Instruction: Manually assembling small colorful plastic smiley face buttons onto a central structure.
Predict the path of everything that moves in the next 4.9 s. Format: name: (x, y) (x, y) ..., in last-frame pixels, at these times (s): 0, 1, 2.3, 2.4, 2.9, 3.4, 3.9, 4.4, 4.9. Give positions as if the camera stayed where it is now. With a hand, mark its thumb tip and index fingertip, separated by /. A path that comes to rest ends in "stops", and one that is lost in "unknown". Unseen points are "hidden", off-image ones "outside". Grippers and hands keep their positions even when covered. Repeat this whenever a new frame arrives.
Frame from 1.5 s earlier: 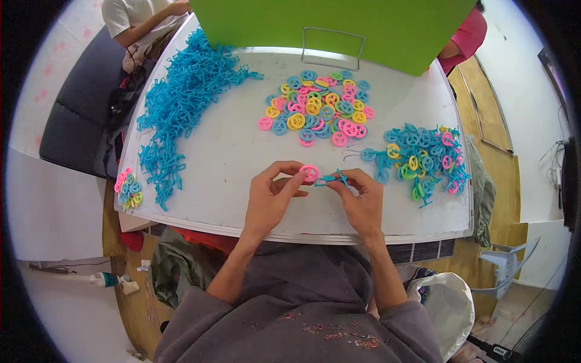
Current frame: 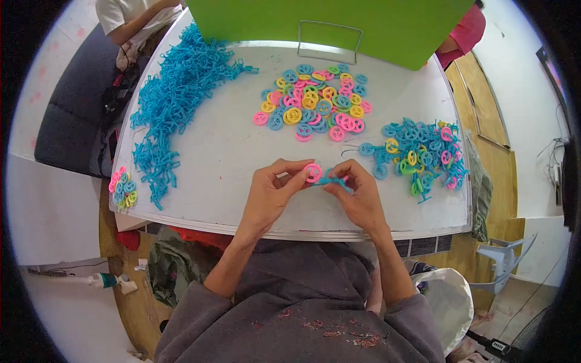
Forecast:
pink smiley button: (312, 172) (318, 176) (319, 173) (315, 175) (317, 172) (313, 179) (314, 197) (421, 137) (414, 134)
blue plastic fork piece: (333, 181) (337, 176) (335, 176) (333, 177) (335, 174) (335, 183) (337, 200) (437, 146) hidden
left hand: (307, 174)/(312, 163) (312, 178)/(317, 166) (310, 173)/(318, 165) (309, 173)/(316, 166) (305, 174)/(311, 167) (305, 180)/(312, 174) (309, 195)/(318, 186) (317, 184)/(322, 159) (314, 88)/(314, 69)
right hand: (328, 181)/(332, 173) (331, 178)/(333, 181) (327, 183)/(328, 183) (326, 179)/(322, 183) (326, 175)/(322, 184) (330, 183)/(331, 178) (333, 199)/(333, 191) (436, 147)/(440, 139) (336, 76)/(345, 61)

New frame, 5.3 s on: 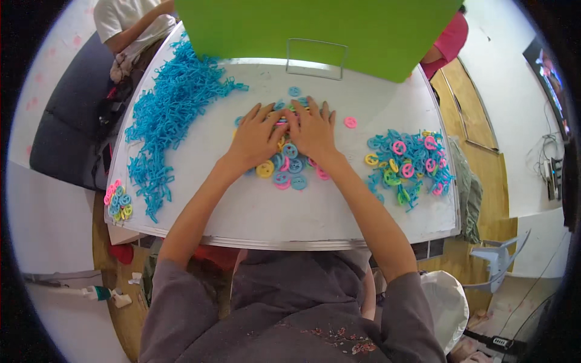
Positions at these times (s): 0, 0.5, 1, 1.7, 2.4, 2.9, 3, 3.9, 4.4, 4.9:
pile of colorful smiley buttons: (287, 145) (273, 138) (288, 148) (279, 143) stops
blue plastic fork piece: hidden hidden hidden (225, 91) (297, 144) (307, 151) (309, 150) (335, 140) (325, 143) (330, 138)
left hand: (283, 129)/(284, 113) (344, 154)/(349, 123) (294, 131)/(295, 114) (220, 98)/(219, 93) (290, 147)/(293, 132) (307, 135)/(306, 136) (313, 134)/(309, 133) (308, 134)/(308, 127) (303, 140)/(312, 129) (295, 142)/(313, 119)
right hand: (288, 115)/(295, 101) (354, 188)/(350, 167) (384, 185)/(375, 173) (311, 141)/(311, 136) (308, 148)/(303, 126) (311, 158)/(307, 135) (313, 157)/(310, 138) (329, 145)/(331, 138) (319, 149)/(320, 145) (323, 139)/(320, 142)

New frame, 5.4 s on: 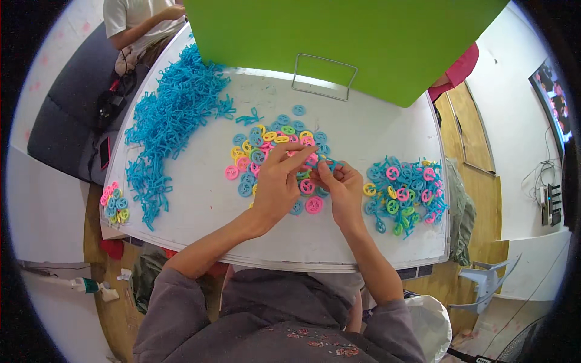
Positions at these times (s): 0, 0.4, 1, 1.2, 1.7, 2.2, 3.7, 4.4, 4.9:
blue plastic fork piece: (332, 164) (331, 162) (327, 173) (331, 172) (352, 157) (337, 168) (330, 172) (330, 169) (332, 167)
pink smiley button: hidden hidden hidden hidden (316, 205) (315, 165) (310, 169) (316, 164) (315, 168)
left hand: (295, 168)/(314, 148) (307, 161)/(311, 153) (312, 162)/(317, 160) (312, 162)/(318, 161) (312, 200)/(317, 194) (318, 164)/(315, 160) (310, 163)/(306, 164) (310, 161)/(316, 155) (310, 164)/(316, 158)
right hand: (322, 163)/(318, 165) (320, 166)/(323, 165) (330, 176)/(322, 165) (330, 175)/(325, 166) (355, 155)/(353, 153) (337, 166)/(335, 162) (321, 176)/(322, 169) (325, 176)/(326, 167) (322, 171)/(328, 162)

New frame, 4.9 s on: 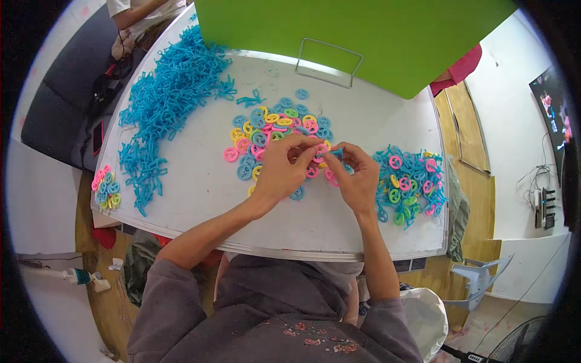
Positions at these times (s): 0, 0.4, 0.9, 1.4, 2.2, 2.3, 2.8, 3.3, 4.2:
pink smiley button: (320, 152) (320, 154) (317, 152) (314, 151) (395, 164) stops
blue plastic fork piece: (250, 99) (250, 99) (250, 99) (250, 99) (247, 91) (261, 96) (335, 153) (346, 141) (338, 155)
left hand: (315, 148)/(321, 142) (316, 148)/(321, 145) (313, 145)/(316, 143) (314, 146)/(317, 140) (245, 102)/(246, 92) (253, 107)/(255, 97) (313, 163)/(310, 157) (308, 150)/(310, 144) (316, 160)/(320, 149)
right hand: (326, 156)/(332, 147) (330, 152)/(326, 153) (328, 155)/(329, 151) (336, 161)/(333, 149) (404, 172)/(411, 157) (388, 169)/(396, 147) (336, 157)/(337, 148) (347, 151)/(343, 143) (327, 162)/(322, 160)

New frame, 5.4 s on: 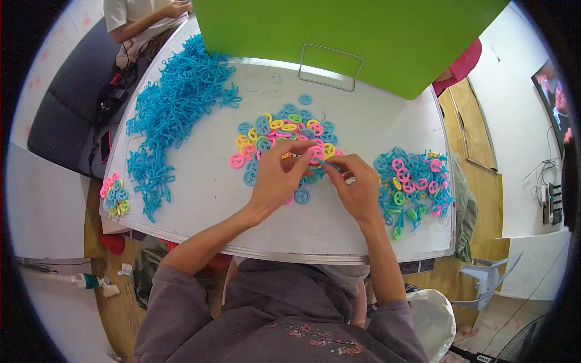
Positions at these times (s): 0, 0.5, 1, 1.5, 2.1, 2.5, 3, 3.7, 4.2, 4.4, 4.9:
blue plastic fork piece: (327, 165) (324, 167) (322, 164) (316, 177) (313, 175) (321, 172) (312, 183) (373, 172) (350, 180) (343, 181) (344, 168)
left hand: (310, 154)/(314, 145) (314, 156)/(317, 148) (313, 155)/(316, 150) (307, 158)/(310, 152) (305, 160)/(307, 156) (307, 155)/(310, 144) (311, 161)/(318, 159) (336, 176)/(337, 166) (328, 168)/(324, 163) (324, 168)/(321, 167) (321, 164)/(329, 155)
right hand: (328, 169)/(331, 160) (330, 166)/(333, 160) (327, 166)/(332, 160) (322, 168)/(328, 163) (318, 168)/(324, 165) (327, 174)/(328, 160) (324, 195)/(310, 172) (368, 173)/(370, 164) (344, 182)/(344, 173) (339, 184)/(339, 175) (336, 173)/(337, 170)

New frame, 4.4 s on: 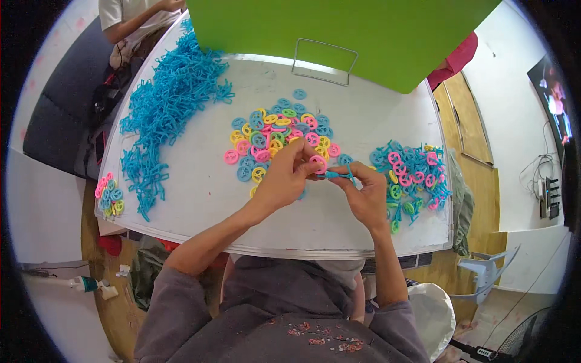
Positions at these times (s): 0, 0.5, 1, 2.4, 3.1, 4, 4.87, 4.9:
blue plastic fork piece: (340, 175) (340, 162) (335, 166) (426, 155) hidden hidden hidden hidden
pink smiley button: (317, 164) (320, 162) (322, 161) (409, 164) hidden (392, 161) stops
blue plastic fork piece: hidden hidden hidden hidden (270, 113) (328, 159) (321, 167) (321, 167)
pink smiley button: hidden hidden hidden hidden hidden (261, 142) (295, 166) (295, 166)
left hand: (320, 162)/(317, 161) (317, 158)/(324, 149) (306, 164)/(320, 151) (223, 123)/(225, 109) (264, 111)/(265, 105) (262, 151)/(261, 142) (297, 164)/(295, 161) (297, 163)/(294, 161)
right hand: (335, 178)/(335, 169) (332, 167)/(333, 164) (336, 164)/(330, 166) (424, 161)/(423, 162) (347, 164)/(358, 139) (318, 166)/(321, 153) (312, 173)/(312, 160) (311, 173)/(311, 161)

